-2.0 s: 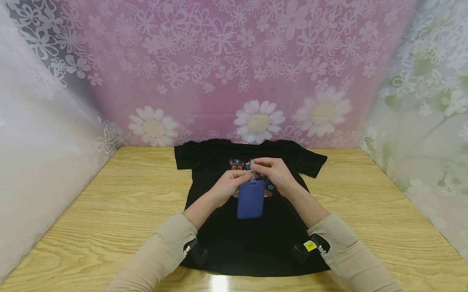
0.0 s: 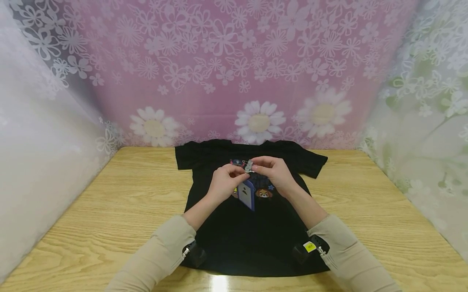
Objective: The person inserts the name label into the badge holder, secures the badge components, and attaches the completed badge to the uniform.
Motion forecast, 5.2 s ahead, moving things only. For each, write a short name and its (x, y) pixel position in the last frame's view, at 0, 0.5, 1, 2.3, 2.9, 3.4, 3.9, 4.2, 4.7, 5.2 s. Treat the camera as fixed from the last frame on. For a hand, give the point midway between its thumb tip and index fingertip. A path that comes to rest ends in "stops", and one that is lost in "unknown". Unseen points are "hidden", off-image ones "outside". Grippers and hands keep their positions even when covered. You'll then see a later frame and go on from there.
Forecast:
left hand: (252, 175) (249, 166) stops

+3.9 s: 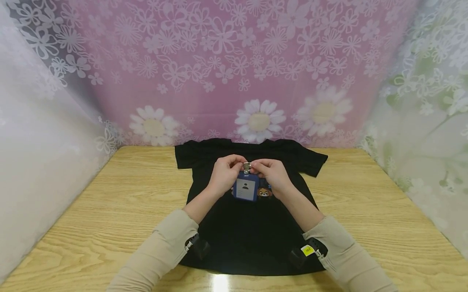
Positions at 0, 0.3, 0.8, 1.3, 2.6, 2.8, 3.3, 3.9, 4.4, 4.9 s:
blue badge holder with metal clip: (246, 187) (245, 187) (246, 187) (245, 188) (245, 188) (245, 187) (230, 185) (207, 199) (211, 193) (209, 189)
left hand: (249, 162) (249, 163) (249, 163) (248, 164) (248, 161) (248, 157) (238, 153) (218, 164) (219, 157) (214, 157)
right hand: (256, 165) (256, 165) (256, 165) (255, 165) (256, 165) (256, 162) (245, 159) (225, 171) (226, 162) (227, 159)

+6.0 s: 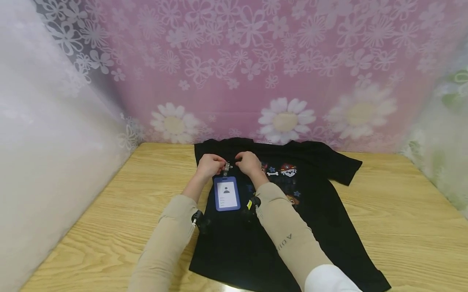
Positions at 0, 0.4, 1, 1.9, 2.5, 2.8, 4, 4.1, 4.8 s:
blue badge holder with metal clip: (227, 193) (228, 193) (228, 191) (230, 188) stops
left hand: (231, 163) (233, 162) (235, 162) (238, 160) stops

